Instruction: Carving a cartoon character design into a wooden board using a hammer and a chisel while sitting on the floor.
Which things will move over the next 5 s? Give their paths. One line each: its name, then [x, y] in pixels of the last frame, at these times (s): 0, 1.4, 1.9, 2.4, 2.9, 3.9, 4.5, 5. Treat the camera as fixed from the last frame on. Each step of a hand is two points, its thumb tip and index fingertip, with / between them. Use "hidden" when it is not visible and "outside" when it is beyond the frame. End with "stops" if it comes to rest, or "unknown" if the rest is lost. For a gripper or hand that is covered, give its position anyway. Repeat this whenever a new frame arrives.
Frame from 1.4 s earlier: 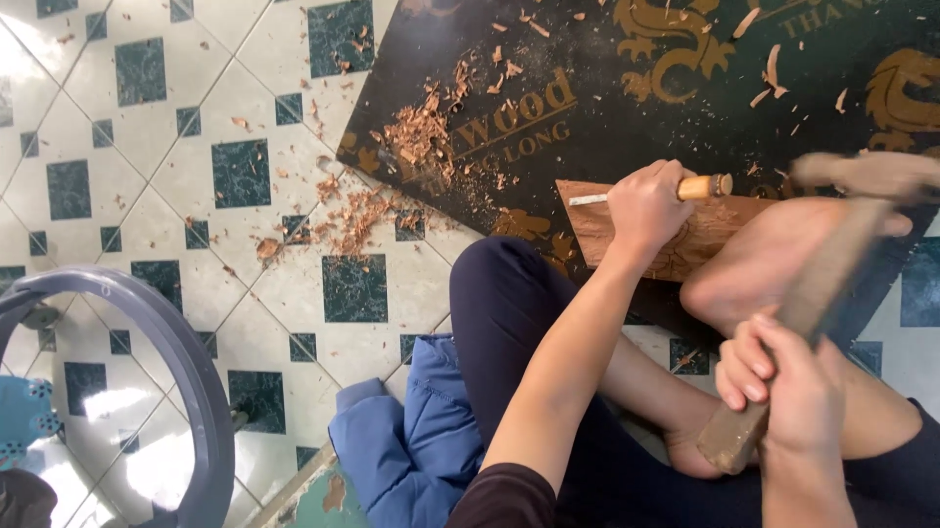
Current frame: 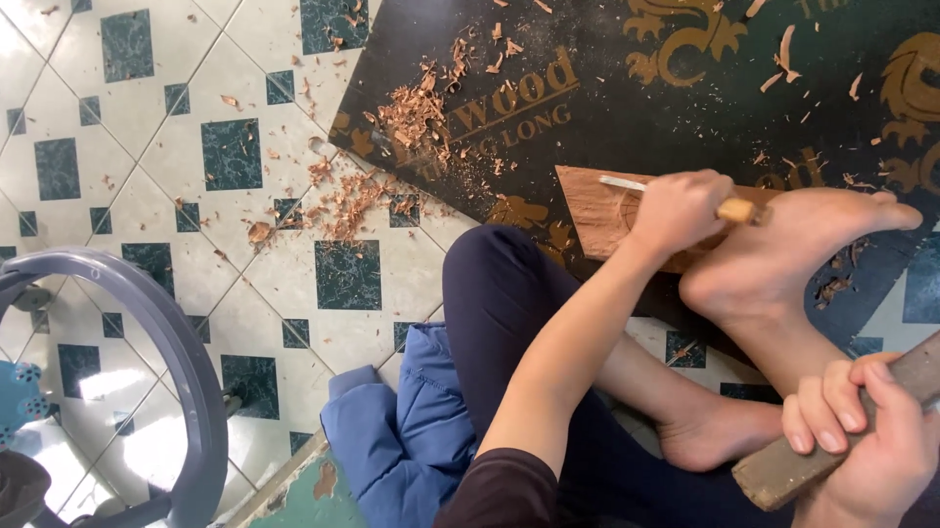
wood-handled chisel: [687, 198] [532, 157] [541, 170] [524, 157] [680, 187] [706, 187] [694, 186] [695, 183]
claw hammer: [899, 390] [896, 429] [896, 436] [896, 434] [899, 417] [874, 387] [810, 294] [856, 310]
left hand: [712, 197]/[713, 196] [577, 159]/[547, 156] [554, 171]/[551, 169] [550, 151]/[536, 146] [720, 188]/[701, 185] [749, 168]/[727, 187] [726, 190]/[731, 175] [717, 185]/[722, 180]
right hand: [885, 368]/[866, 378] [925, 382]/[909, 388] [925, 390]/[913, 395] [917, 386]/[904, 395] [888, 385]/[867, 385] [876, 401]/[848, 391] [784, 318]/[769, 332] [801, 330]/[797, 329]

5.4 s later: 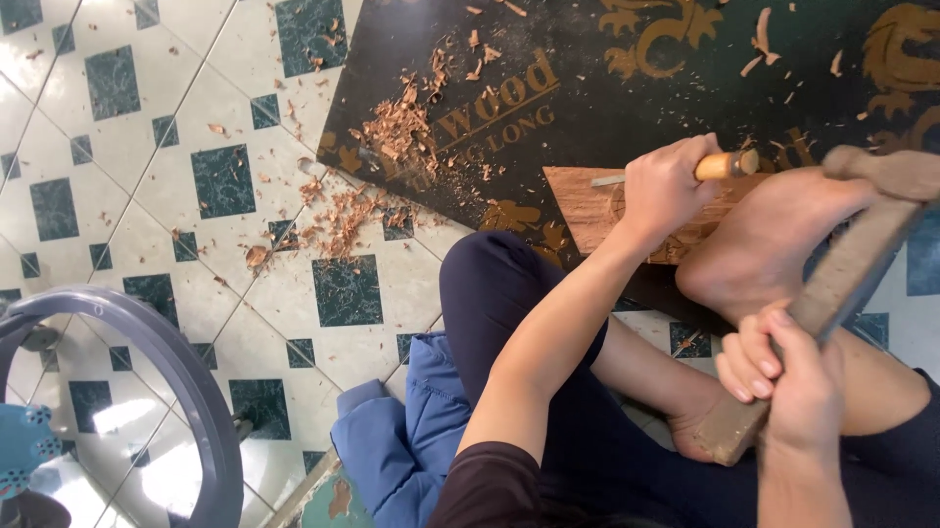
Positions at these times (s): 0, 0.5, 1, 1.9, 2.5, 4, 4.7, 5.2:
claw hammer: [833, 285] [856, 334] [764, 291] [790, 287] [757, 284] [895, 335] [876, 302] [786, 246]
left hand: [705, 170]/[710, 162] [704, 172]/[707, 165] [706, 174]/[705, 168] [698, 176]/[695, 175] [689, 177]/[692, 174] [711, 166]/[711, 160] [705, 159]/[703, 155] [697, 158]/[695, 154]
right hand: [779, 314]/[774, 326] [814, 343]/[798, 345] [734, 324]/[730, 321] [749, 317]/[746, 322] [722, 315]/[720, 309] [878, 323]/[869, 321] [855, 274]/[849, 278] [760, 275]/[758, 285]

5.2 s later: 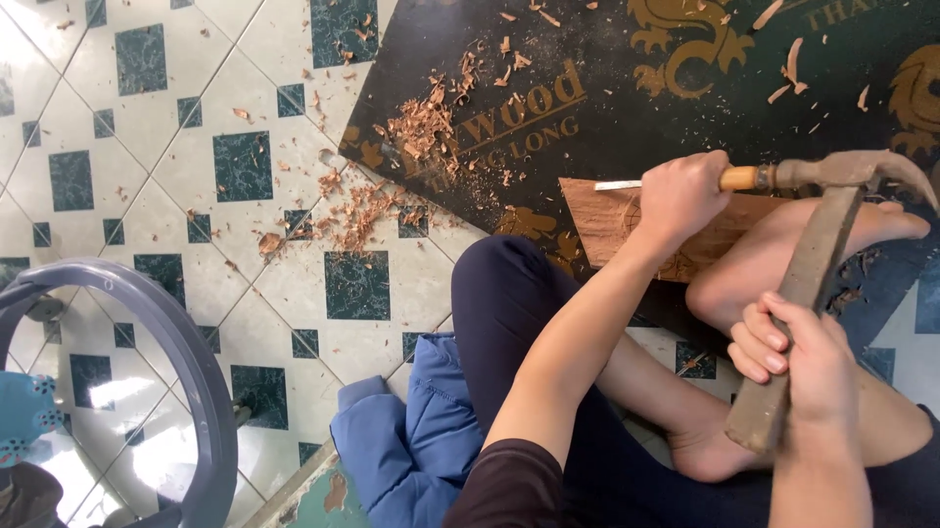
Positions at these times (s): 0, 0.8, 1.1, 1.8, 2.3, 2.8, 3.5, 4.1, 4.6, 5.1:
wood-handled chisel: [693, 180] [688, 181] [683, 177] [680, 178] [678, 182] [671, 181] [664, 177] [657, 179] [654, 177] [645, 179]
claw hammer: [808, 276] [879, 321] [834, 297] [843, 294] [841, 310] [823, 278] [776, 274] [834, 271] [831, 261] [813, 276]
left hand: [719, 183]/[717, 179] [712, 180]/[711, 175] [708, 180]/[711, 172] [705, 184]/[704, 174] [699, 182]/[697, 176] [695, 186]/[691, 180] [688, 178]/[684, 174] [681, 179]/[676, 175] [680, 179]/[675, 176] [672, 181]/[666, 178]
right hand: [779, 302]/[777, 312] [850, 318]/[843, 320] [795, 313]/[793, 319] [783, 306]/[784, 312] [796, 316]/[798, 338] [778, 307]/[783, 319] [747, 299]/[744, 310] [785, 291]/[780, 302] [782, 292]/[782, 290] [766, 305]/[765, 309]

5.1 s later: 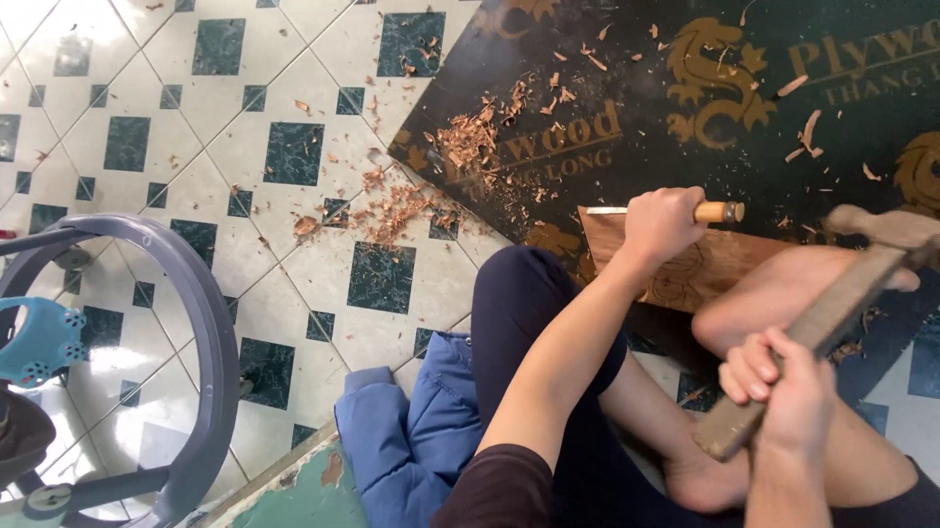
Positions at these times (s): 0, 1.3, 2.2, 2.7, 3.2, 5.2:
wood-handled chisel: [671, 211] [685, 229] [617, 201] [649, 242] [594, 163] [649, 186]
claw hammer: [827, 311] hidden hidden hidden outside [899, 499]
left hand: [697, 216]/[691, 212] [718, 241]/[708, 237] [646, 216]/[642, 208] [671, 280]/[673, 232] [617, 157]/[607, 165] [687, 166]/[668, 197]
right hand: [779, 334]/[779, 337] [850, 294]/[829, 236] [809, 281]/[874, 242] [930, 290]/[885, 225] [887, 241]/[857, 199] [863, 256]/[844, 209]

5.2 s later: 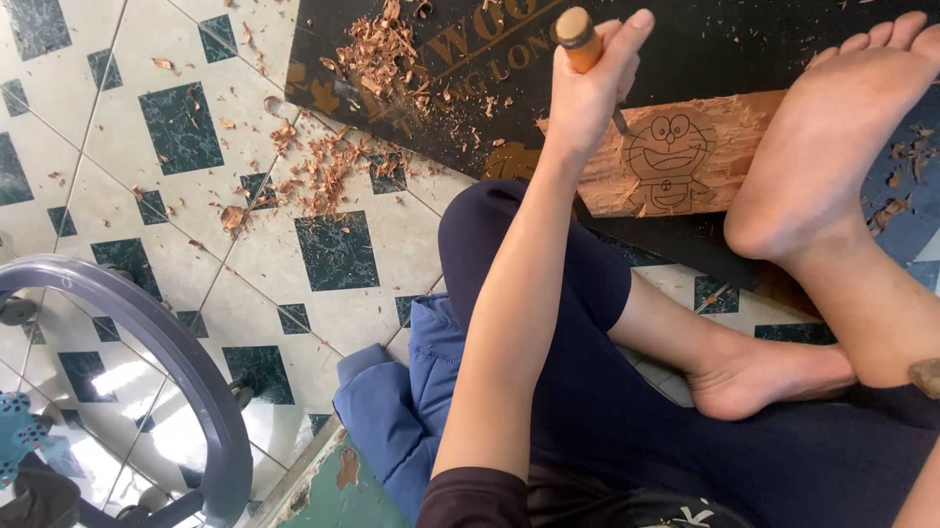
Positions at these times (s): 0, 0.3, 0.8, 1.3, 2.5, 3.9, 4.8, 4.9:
wood-handled chisel: [592, 67] [609, 75] [583, 78] [586, 82] [587, 94] [597, 64] [596, 48] [592, 50]
claw hammer: [927, 375] [888, 391] [680, 181] [692, 176] [836, 131] outside stops
left hand: [636, 25]/[619, 75] [658, 43]/[644, 93] [622, 57]/[624, 50] [623, 56]/[619, 91] [632, 55]/[629, 81] [640, 23]/[623, 71] [633, 3]/[622, 35] [627, 1]/[621, 43]
right hand: [884, 90]/[856, 25] [914, 182]/[899, 128] [671, 239]/[685, 263] [686, 228]/[698, 267] [802, 201]/[808, 236] outside/[939, 262] outside/[929, 269] outside/[929, 269]

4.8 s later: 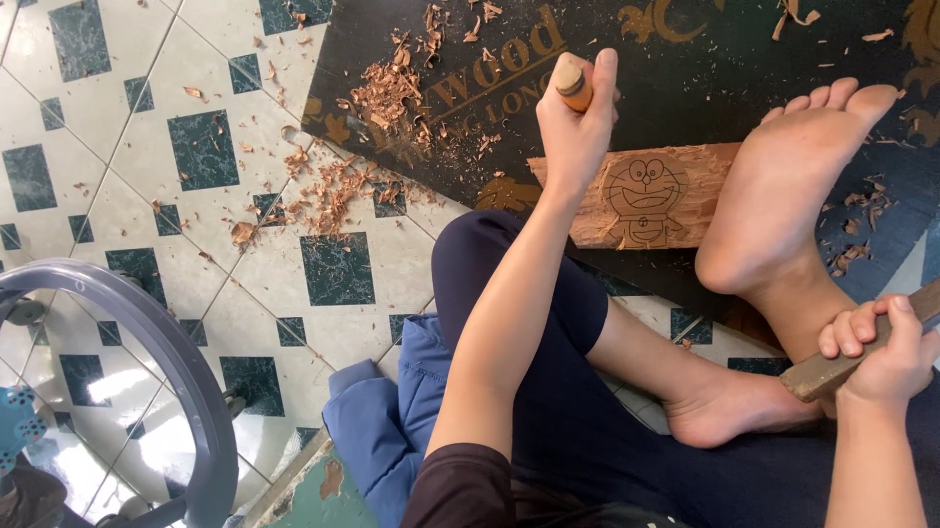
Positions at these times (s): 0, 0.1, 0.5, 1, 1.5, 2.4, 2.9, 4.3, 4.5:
wood-handled chisel: [579, 100] [574, 102] [578, 116] [588, 119] [585, 113] [613, 113] [614, 114] [599, 105] [621, 118]
claw hammer: [899, 323] [898, 322] [894, 324] [896, 326] [896, 300] [787, 180] [731, 191] [936, 393] outside
left hand: [610, 65]/[602, 90] [603, 64]/[601, 97] [617, 76]/[598, 117] [639, 96]/[610, 129] [626, 76]/[608, 129] [655, 92]/[633, 133] [653, 95]/[643, 127] [637, 61]/[618, 114] [670, 80]/[639, 129]
right hand: [902, 299]/[884, 310] [902, 300]/[884, 310] [902, 301]/[885, 312] [902, 303]/[884, 314] [875, 290]/[860, 308] [740, 272]/[729, 270] [703, 256]/[699, 270] outside outside/[930, 150]

